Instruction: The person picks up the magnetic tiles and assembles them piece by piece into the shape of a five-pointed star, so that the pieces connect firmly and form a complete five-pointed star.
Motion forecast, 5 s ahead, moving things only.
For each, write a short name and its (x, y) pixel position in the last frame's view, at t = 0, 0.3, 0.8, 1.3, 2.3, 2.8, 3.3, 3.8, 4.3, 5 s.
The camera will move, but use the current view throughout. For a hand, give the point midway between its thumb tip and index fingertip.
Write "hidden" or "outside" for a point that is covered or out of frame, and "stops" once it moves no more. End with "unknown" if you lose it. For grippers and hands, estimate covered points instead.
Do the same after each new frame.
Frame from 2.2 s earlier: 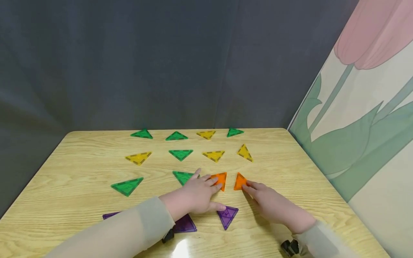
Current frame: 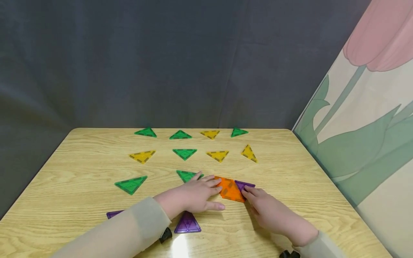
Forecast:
orange triangle tile: (224, 184) (227, 182) (245, 187) (243, 186) (241, 189) stops
orange triangle tile: (233, 193) (231, 196) (233, 180) stops
purple triangle tile: (244, 188) (240, 200) (230, 193) (220, 186) stops
purple triangle tile: (188, 224) (188, 224) (188, 224) (194, 221) (218, 196) (217, 199) stops
purple triangle tile: (116, 214) (116, 214) (116, 214) (116, 214) (116, 214) (127, 215) (150, 229) (243, 231) (248, 207) (244, 205)
left hand: (229, 197) (231, 191) (244, 188) (192, 224) (223, 208) (143, 216) (151, 248) (240, 241) (247, 216) (187, 192)
right hand: (250, 200) (246, 212) (228, 208) (250, 188) (251, 197) (252, 198) (252, 198) (258, 195) stops

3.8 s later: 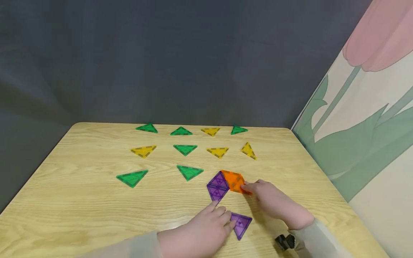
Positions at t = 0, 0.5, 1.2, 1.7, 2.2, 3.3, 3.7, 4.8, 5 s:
orange triangle tile: (239, 185) (239, 184) (238, 184) (234, 182) (237, 182) (235, 171) stops
purple triangle tile: (219, 181) (219, 181) (219, 181) (218, 181) (223, 184) (230, 182) (230, 182) hidden hidden
purple triangle tile: (217, 193) (217, 193) (217, 193) (216, 194) (222, 197) hidden hidden hidden (233, 206)
purple triangle tile: (240, 224) (245, 202) (242, 200) (239, 201) hidden (257, 192) (257, 192) (257, 192) hidden
green triangle tile: (132, 178) (132, 178) (132, 178) (132, 178) (132, 178) (138, 175) (153, 178) (157, 181) (156, 182)
green triangle tile: (189, 172) (189, 172) (189, 172) (189, 172) (189, 172) (185, 173) (173, 178) (168, 181) (169, 181)
left hand: (238, 234) (245, 211) (187, 186) (125, 191) (124, 188) (149, 183) (157, 185) (155, 177) (148, 157)
right hand: (255, 191) (254, 192) (254, 191) (237, 189) (237, 198) (188, 182) (181, 186) (176, 176) (190, 157)

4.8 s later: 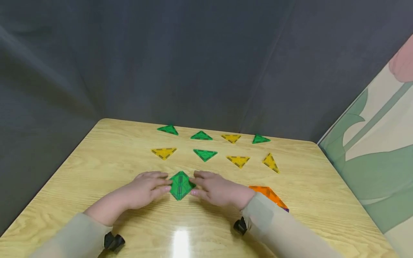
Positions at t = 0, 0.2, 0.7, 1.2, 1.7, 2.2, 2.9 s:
green triangle tile: (205, 154) (205, 154) (202, 153) (198, 153) (192, 159) (188, 155) (190, 155)
yellow triangle tile: (164, 153) (164, 153) (168, 152) (178, 154) stops
left hand: (175, 182) (168, 160) (177, 156) (183, 154) (184, 151) (184, 152) (173, 136)
right hand: (195, 183) (210, 163) (205, 162) (202, 162) (199, 163) (195, 158) (207, 142)

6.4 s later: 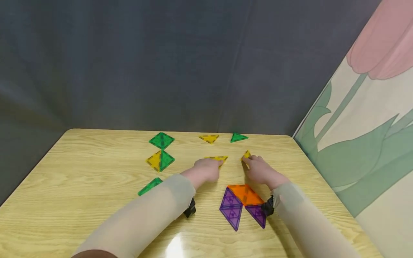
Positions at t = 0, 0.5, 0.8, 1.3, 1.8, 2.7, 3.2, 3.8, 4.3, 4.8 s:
yellow triangle tile: (247, 156) (239, 160) (241, 161) (236, 158) (235, 156) (234, 157) (230, 156) (224, 160) stops
right hand: (250, 164) (245, 169) (246, 163) (241, 165) (235, 163) (234, 164) (236, 167) (233, 170) (236, 156) (245, 139)

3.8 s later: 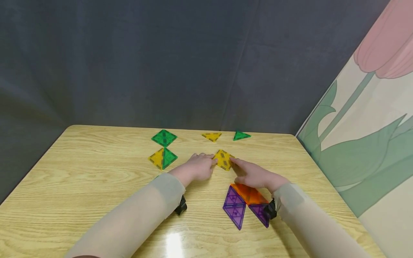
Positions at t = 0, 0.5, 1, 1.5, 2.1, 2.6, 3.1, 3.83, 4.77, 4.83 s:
orange triangle tile: (256, 197) (256, 197) (256, 197) (256, 197) (256, 197) (256, 197) (256, 197) (254, 198) (217, 227) (217, 227)
orange triangle tile: (242, 191) (242, 191) (242, 191) (242, 191) (242, 191) (242, 191) (242, 191) (242, 192) (202, 219) (202, 219)
purple triangle tile: (234, 199) (234, 199) (234, 199) (234, 199) (234, 199) (234, 199) (234, 199) (234, 198) (189, 229) (189, 229)
purple triangle tile: (236, 214) (236, 214) (236, 214) (236, 214) (236, 214) (236, 214) (236, 214) (235, 215) (189, 250) (189, 250)
purple triangle tile: (261, 213) (261, 213) (261, 213) (261, 213) (261, 213) (261, 213) (261, 213) (261, 214) (220, 248) (220, 248)
green triangle tile: (241, 135) (241, 135) (239, 136) (231, 137) (221, 136) (222, 137) (225, 140) stops
right hand: (236, 169) (239, 155) (248, 138) (241, 140) (230, 142) (230, 139) (238, 163) (261, 198) (236, 228) (242, 226)

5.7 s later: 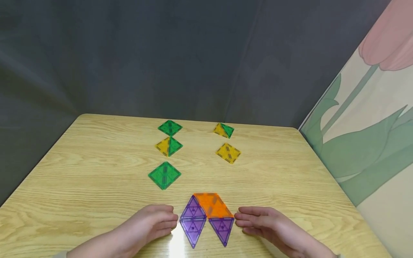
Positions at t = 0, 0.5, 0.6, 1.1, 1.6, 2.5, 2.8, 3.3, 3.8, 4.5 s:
purple triangle tile: (223, 228) (223, 228) (223, 228) (223, 228) (222, 229) (220, 232) (219, 234) (220, 232) (218, 228) (214, 221)
left hand: (176, 212) (178, 211) (178, 211) (179, 211) (178, 212) (184, 214) (186, 213) (188, 215) (187, 210) (185, 209)
right hand: (248, 213) (248, 212) (248, 213) (247, 211) (247, 210) (235, 216) (231, 220) (231, 218) (231, 216) (227, 213)

